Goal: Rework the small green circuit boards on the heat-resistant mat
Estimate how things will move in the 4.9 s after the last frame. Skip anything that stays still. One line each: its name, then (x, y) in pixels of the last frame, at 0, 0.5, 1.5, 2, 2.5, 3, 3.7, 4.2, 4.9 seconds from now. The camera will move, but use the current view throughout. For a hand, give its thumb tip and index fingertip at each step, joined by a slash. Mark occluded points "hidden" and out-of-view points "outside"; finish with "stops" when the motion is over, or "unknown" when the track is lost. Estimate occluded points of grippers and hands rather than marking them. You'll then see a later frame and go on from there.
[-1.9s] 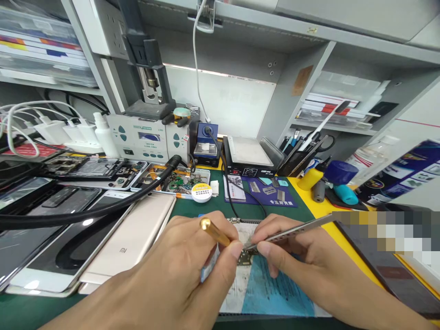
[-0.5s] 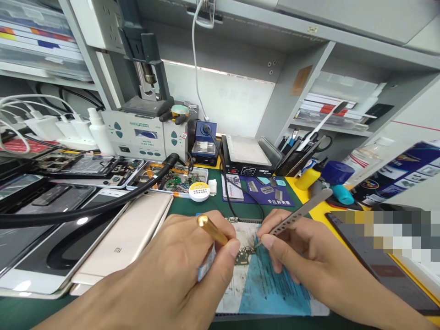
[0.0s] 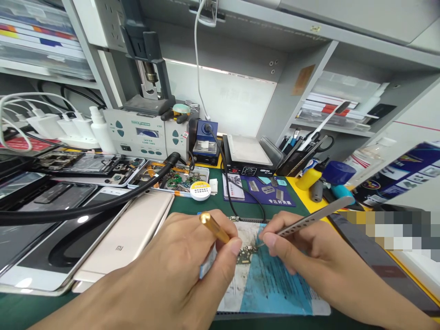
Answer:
gold-handled craft knife: (221, 234) (221, 234) (221, 234) (221, 234) (223, 235) (222, 237) (222, 236) (219, 233) (200, 210)
silver perforated tweezers: (305, 222) (294, 241) (295, 243) (296, 245) (296, 243) (295, 243) (296, 244) (295, 242) (310, 202)
left hand: (232, 242)/(233, 265) (234, 246)/(230, 270) (233, 245)/(231, 265) (234, 247)/(231, 263) (233, 245)/(230, 265) (234, 246)/(234, 263) (233, 247)/(239, 260) (233, 241)/(236, 256) (222, 210)/(226, 209)
right hand: (265, 233)/(268, 253) (259, 249)/(259, 268) (262, 252)/(264, 272) (263, 255)/(271, 278) (262, 252)/(266, 274) (261, 251)/(264, 271) (262, 253)/(263, 272) (262, 252)/(266, 276) (279, 206)/(283, 232)

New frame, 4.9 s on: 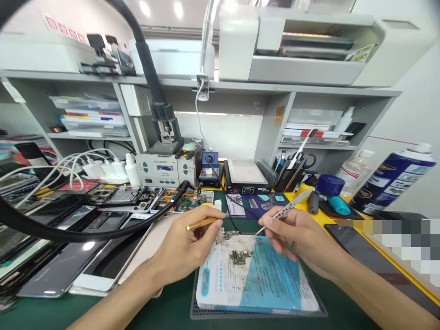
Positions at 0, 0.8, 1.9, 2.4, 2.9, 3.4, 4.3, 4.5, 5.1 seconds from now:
gold-handled craft knife: (205, 223) (181, 265) (184, 242) stops
silver perforated tweezers: (283, 212) (288, 213) (292, 217) (287, 222) (286, 224) (288, 216) (284, 216) (286, 216) (286, 220)
left hand: (221, 222)/(225, 222) (184, 267)/(199, 250) (254, 254)/(261, 250) (249, 248)/(255, 253) (249, 250)/(254, 257) (249, 238)/(245, 254) (237, 221)/(244, 236) (241, 232)/(245, 239) (245, 243)/(250, 248)
right hand: (261, 216)/(269, 238) (264, 219)/(272, 239) (269, 227)/(268, 237) (264, 232)/(266, 246) (263, 233)/(266, 248) (269, 220)/(268, 232) (266, 220)/(265, 235) (266, 223)/(261, 231) (266, 230)/(259, 236)

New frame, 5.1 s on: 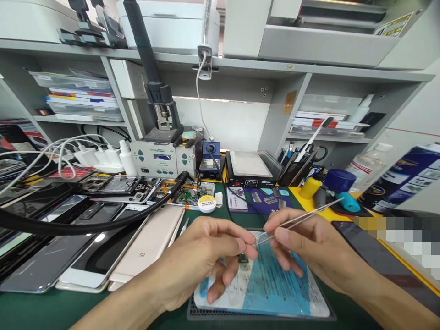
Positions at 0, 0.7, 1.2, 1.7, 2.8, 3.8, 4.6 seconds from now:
silver perforated tweezers: (299, 219) (303, 229) (303, 225) (297, 214) (290, 236) (293, 224) (302, 227)
small green circuit board: (242, 258) hidden hidden (242, 254) (239, 249) (241, 247) hidden
left hand: (250, 243)/(255, 248) (261, 239)/(252, 260) (257, 236)/(246, 260) (238, 260)/(234, 261) (232, 255)/(227, 262) (239, 251)/(244, 258) (251, 256)/(260, 265)
right hand: (275, 229)/(267, 235) (270, 246)/(259, 241) (274, 236)/(264, 231) (268, 223)/(263, 231) (257, 247)/(255, 255) (265, 235)/(265, 247) (273, 240)/(268, 242)

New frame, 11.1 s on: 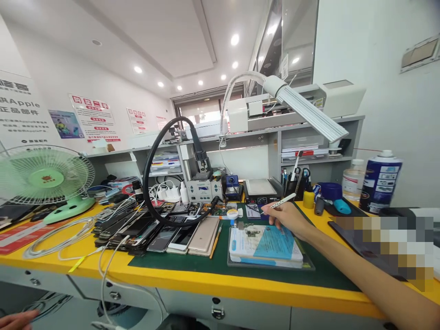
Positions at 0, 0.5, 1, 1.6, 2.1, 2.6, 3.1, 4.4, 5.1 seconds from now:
small green circuit board: hidden hidden hidden (250, 227) (251, 228) (245, 217) (252, 229) stops
right hand: (262, 210)/(261, 209) (260, 213)/(258, 211) (260, 211)/(259, 212) (261, 212)/(262, 221) (262, 211)/(263, 219) (264, 209)/(265, 216) (264, 210)/(266, 218) stops

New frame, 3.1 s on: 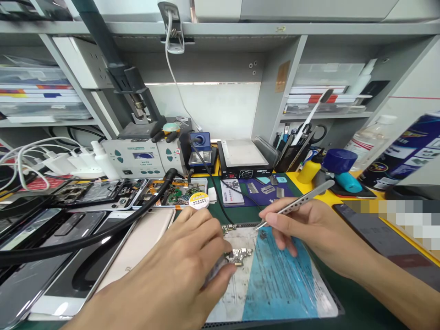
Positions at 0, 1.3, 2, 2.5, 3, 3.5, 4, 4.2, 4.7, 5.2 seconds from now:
left hand: (231, 263)/(227, 267) (230, 259)/(223, 267) (230, 258)/(221, 269) (230, 259)/(220, 269) (230, 257)/(221, 264) (229, 254)/(220, 264) (230, 256)/(221, 263) (231, 255)/(223, 262) (231, 263)/(222, 270) (229, 267)/(222, 275)

